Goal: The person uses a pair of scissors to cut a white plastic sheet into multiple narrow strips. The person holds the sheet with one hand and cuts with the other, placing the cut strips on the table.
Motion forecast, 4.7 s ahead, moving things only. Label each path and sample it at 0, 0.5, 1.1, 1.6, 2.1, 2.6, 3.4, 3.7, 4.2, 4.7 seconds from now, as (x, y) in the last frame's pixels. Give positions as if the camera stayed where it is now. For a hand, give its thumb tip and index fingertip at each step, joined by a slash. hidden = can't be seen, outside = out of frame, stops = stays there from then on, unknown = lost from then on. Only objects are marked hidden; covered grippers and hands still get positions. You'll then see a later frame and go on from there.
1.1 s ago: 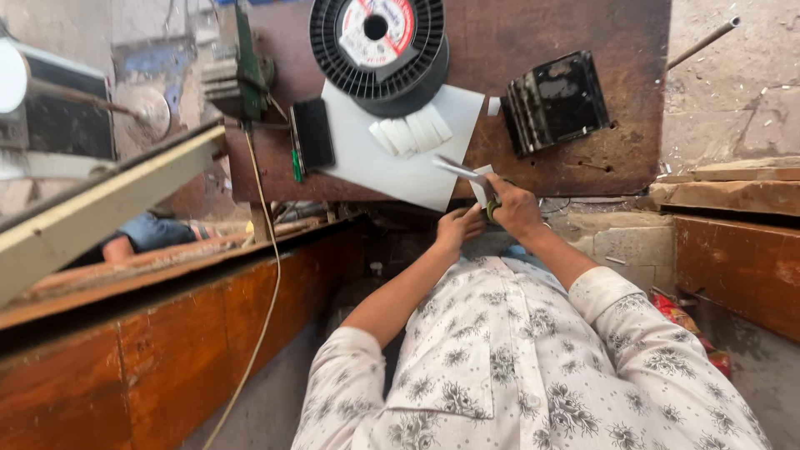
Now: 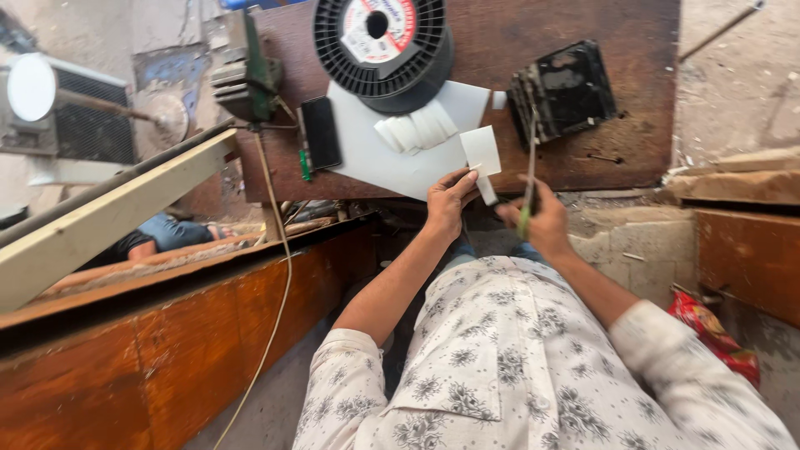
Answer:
green-handled scissors: (529, 185) (519, 210) (507, 214) (500, 199) (500, 203) (504, 207) (503, 200) (501, 199) (500, 193) (486, 175)
narrow white plastic strip: (485, 186) (477, 176) (478, 173) (485, 178) (485, 179) (480, 164) (485, 166) (483, 166) (489, 179) (478, 173)
white plastic sheet piece: (480, 150) (476, 132) (474, 126) (481, 128) (479, 133) (486, 141) (489, 146) (489, 145) (492, 156) (479, 152)
left hand: (473, 173)/(475, 168) (466, 158)/(470, 153) (465, 153)/(468, 148) (473, 157)/(474, 151) (474, 163)/(476, 158) (469, 145)/(471, 140) (471, 149)/(472, 143) (472, 148)/(472, 142) (476, 159)/(478, 156) (465, 157)/(466, 155)
right hand: (501, 212)/(519, 182) (507, 245)/(506, 215) (496, 247)/(492, 213) (491, 231)/(487, 196) (489, 234)/(487, 199) (495, 244)/(491, 208) (489, 233)/(487, 200) (489, 234)/(488, 200) (490, 220)/(487, 190) (475, 197)/(476, 176)

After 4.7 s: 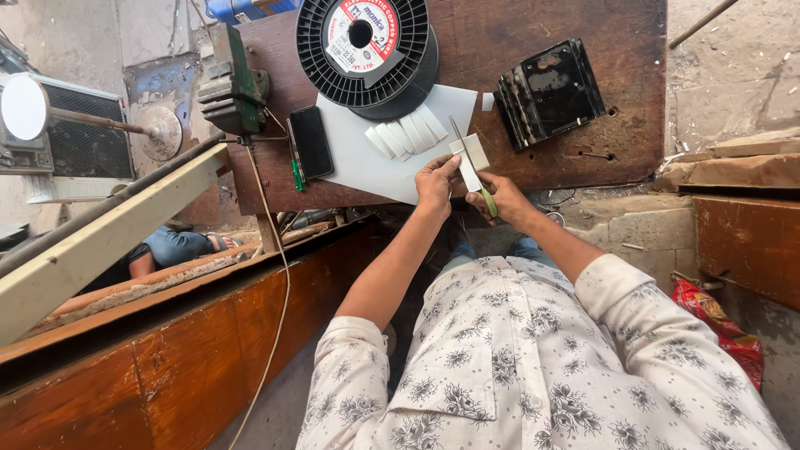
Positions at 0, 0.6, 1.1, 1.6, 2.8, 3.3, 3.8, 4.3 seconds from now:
green-handled scissors: (476, 175) (487, 154) (504, 148) (499, 163) (495, 210) stops
narrow white plastic strip: (469, 172) (463, 181) (480, 180) (474, 197) (466, 186) stops
white plastic sheet piece: (469, 151) (452, 165) (454, 166) (450, 158) (442, 142) (443, 140) (446, 143) (451, 142)
left hand: (455, 157)/(456, 155) (456, 177)/(450, 161) (440, 176)/(434, 164) (457, 174)/(460, 171) (449, 167)/(452, 160) (452, 166)/(455, 161) (453, 169)/(456, 164) (449, 163)/(454, 155)
right hand: (466, 197)/(466, 175) (468, 181)/(472, 158) (482, 182)/(490, 151) (475, 185)/(487, 155) (489, 249)/(484, 212) (484, 245)/(477, 204) stops

